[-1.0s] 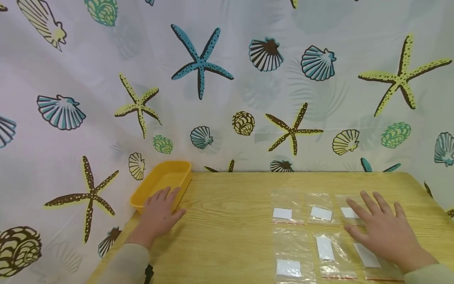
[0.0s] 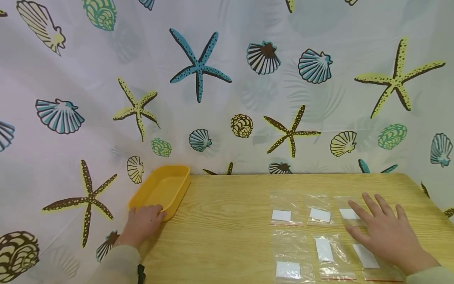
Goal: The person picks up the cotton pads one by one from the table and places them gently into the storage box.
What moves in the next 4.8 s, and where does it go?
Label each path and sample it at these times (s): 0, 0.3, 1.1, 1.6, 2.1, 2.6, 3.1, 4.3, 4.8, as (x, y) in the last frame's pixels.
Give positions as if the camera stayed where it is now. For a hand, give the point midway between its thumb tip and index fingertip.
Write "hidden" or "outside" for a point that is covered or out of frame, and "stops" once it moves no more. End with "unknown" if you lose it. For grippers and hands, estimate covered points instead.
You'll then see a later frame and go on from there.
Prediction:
yellow plastic storage box: (161, 191) (161, 192) (170, 197) (181, 200) (195, 204) (211, 209) (224, 213) (243, 216) (245, 220)
left hand: (160, 205) (161, 206) (175, 214) (189, 218) (202, 223) (216, 236) (225, 242) (247, 247) (236, 215)

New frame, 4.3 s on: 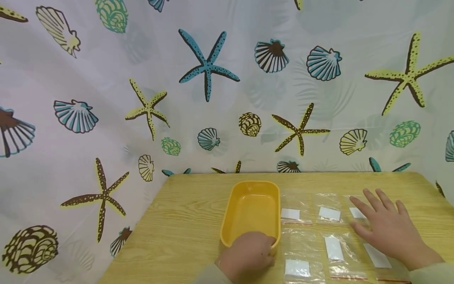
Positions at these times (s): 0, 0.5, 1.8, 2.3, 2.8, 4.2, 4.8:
left hand: (255, 245) (245, 213) (218, 201) stops

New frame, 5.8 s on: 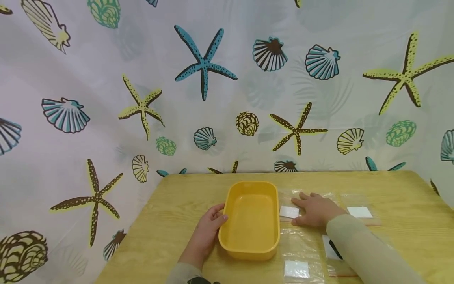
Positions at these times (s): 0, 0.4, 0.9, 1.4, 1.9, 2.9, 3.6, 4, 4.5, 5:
cotton pad in clear zip bag: (292, 208) (294, 206) (294, 206) (293, 204) (292, 196) (265, 202) (256, 223) stops
right hand: (273, 203) (275, 201) (279, 198) (279, 194) (278, 186) (252, 189) (240, 200) (245, 197) (258, 192) (275, 191)

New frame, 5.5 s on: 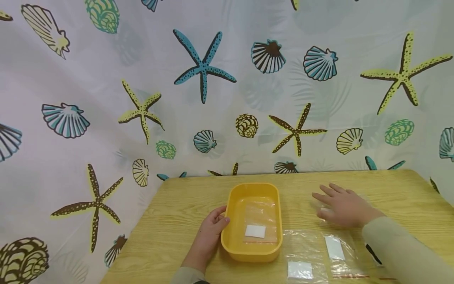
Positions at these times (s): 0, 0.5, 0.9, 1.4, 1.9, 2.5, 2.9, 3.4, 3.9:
cotton pad in clear zip bag: (319, 207) (319, 207) (319, 207) (329, 209) (329, 205) (328, 202) (323, 198) (309, 195) (289, 197)
right hand: (293, 196) (301, 201) (300, 207) (301, 204) (304, 199) (305, 197) (299, 194) (288, 191) (270, 193)

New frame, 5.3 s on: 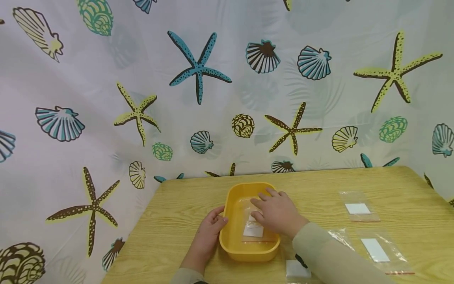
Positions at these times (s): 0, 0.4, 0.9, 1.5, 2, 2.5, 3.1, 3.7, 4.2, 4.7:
right hand: (237, 200) (240, 198) (250, 195) (276, 193) (298, 189) (316, 192) (323, 199) (322, 200) (323, 198) (327, 197)

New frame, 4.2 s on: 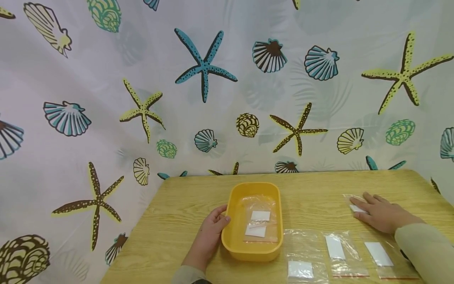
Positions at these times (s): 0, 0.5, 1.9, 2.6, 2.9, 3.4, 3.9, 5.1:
cotton pad in clear zip bag: (358, 207) (358, 203) (314, 192) (294, 196) (285, 197) (272, 202) (257, 206) (258, 214)
right hand: (327, 200) (331, 199) (292, 190) unknown

